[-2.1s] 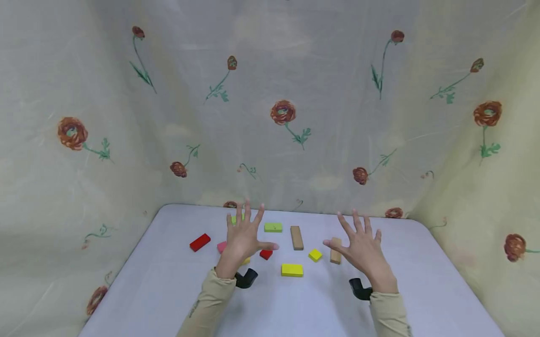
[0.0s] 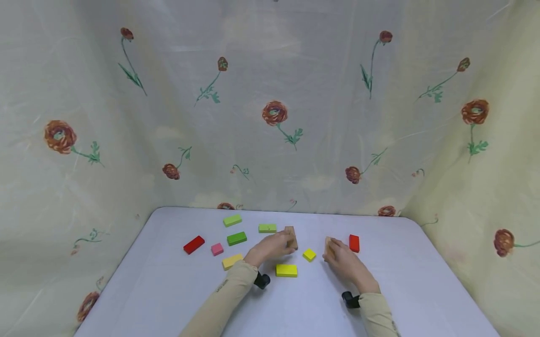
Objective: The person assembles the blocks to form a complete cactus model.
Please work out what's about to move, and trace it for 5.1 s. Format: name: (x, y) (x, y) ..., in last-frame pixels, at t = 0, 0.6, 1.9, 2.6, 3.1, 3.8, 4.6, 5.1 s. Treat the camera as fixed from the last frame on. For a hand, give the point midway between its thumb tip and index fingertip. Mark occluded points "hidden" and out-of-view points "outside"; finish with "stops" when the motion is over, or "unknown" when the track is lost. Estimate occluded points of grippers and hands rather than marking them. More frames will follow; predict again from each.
long natural wooden block: (291, 236) (291, 237) (291, 238) (282, 249) (273, 256) (266, 287) (288, 318) (297, 320)
left hand: (297, 245) (298, 241) (295, 238) (285, 252) (276, 259) (271, 289) (290, 324) (299, 328)

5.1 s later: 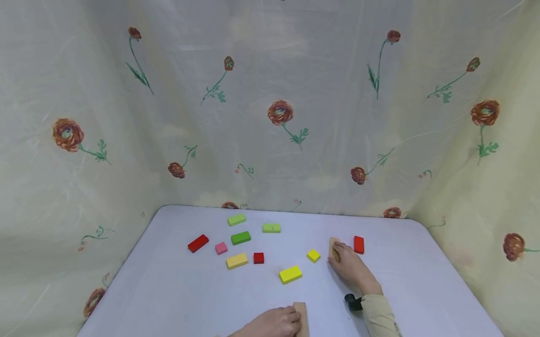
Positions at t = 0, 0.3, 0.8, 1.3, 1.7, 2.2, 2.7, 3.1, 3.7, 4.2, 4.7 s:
long natural wooden block: (301, 321) (301, 308) stops
long natural wooden block: (333, 249) (333, 249) (333, 250) (333, 250) (331, 252) (325, 255) (308, 260) (296, 265) (287, 269) (290, 268) (299, 270)
yellow rectangular block: (290, 274) (290, 274) (290, 274) (290, 274) (290, 274) (290, 274) (290, 274) (280, 275) (272, 276) stops
small yellow square block: (314, 256) (314, 256) (314, 256) (314, 256) (314, 256) (313, 255) (298, 254) (286, 255) (276, 258) stops
left hand: (303, 329) (306, 315) stops

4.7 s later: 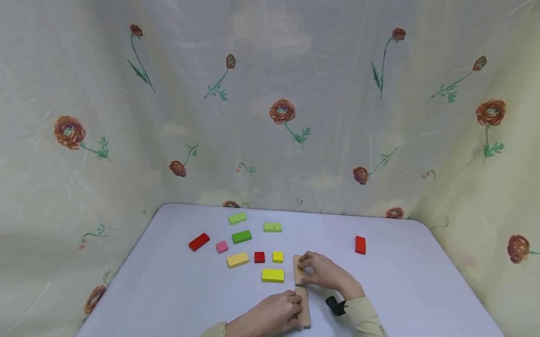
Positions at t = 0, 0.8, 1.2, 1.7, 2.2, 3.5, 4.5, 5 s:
long natural wooden block: (304, 308) (304, 309) (304, 317) stops
long natural wooden block: (300, 270) (299, 273) (300, 279) stops
left hand: (307, 312) (307, 314) (309, 319) (309, 323) (309, 307) stops
right hand: (302, 270) (302, 274) (302, 281) (302, 284) (304, 280) (301, 252) (284, 249) (285, 250)

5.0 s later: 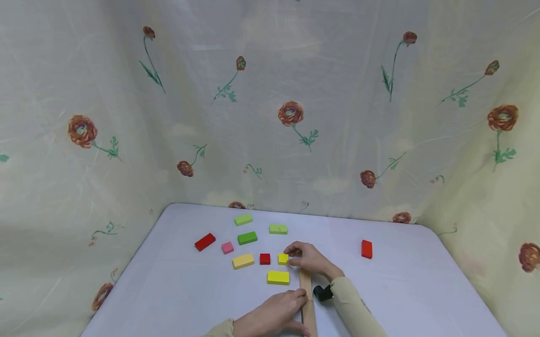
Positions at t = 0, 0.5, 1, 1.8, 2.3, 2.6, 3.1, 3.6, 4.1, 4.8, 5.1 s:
small yellow square block: (284, 258) (290, 258) (300, 259) (305, 262) stops
right hand: (290, 252) (296, 252) (305, 252) (310, 256) (310, 257) (309, 257) (311, 254) (330, 237) (363, 233) (369, 244) (366, 245)

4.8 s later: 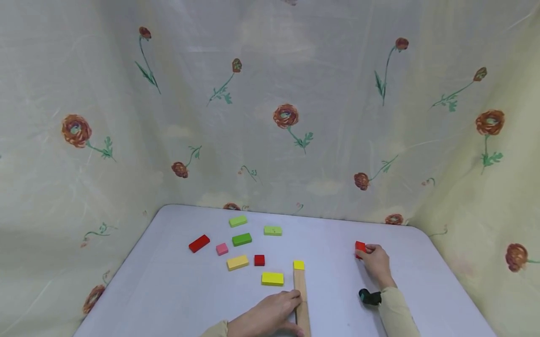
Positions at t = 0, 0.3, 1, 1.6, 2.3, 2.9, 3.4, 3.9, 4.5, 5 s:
bright red rectangular block: (360, 249) (357, 250) (344, 259) (329, 272) (318, 277) (315, 278) stops
right hand: (362, 245) (360, 246) (346, 254) (331, 265) (319, 270) (317, 271) (316, 271) (312, 260) (298, 256) (308, 268)

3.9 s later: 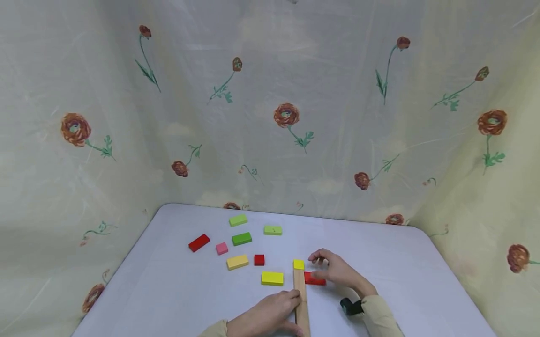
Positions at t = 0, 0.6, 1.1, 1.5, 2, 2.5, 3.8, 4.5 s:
right hand: (312, 260) (297, 256) (308, 267) (307, 282) (304, 292) (304, 293) (301, 229) (280, 219)

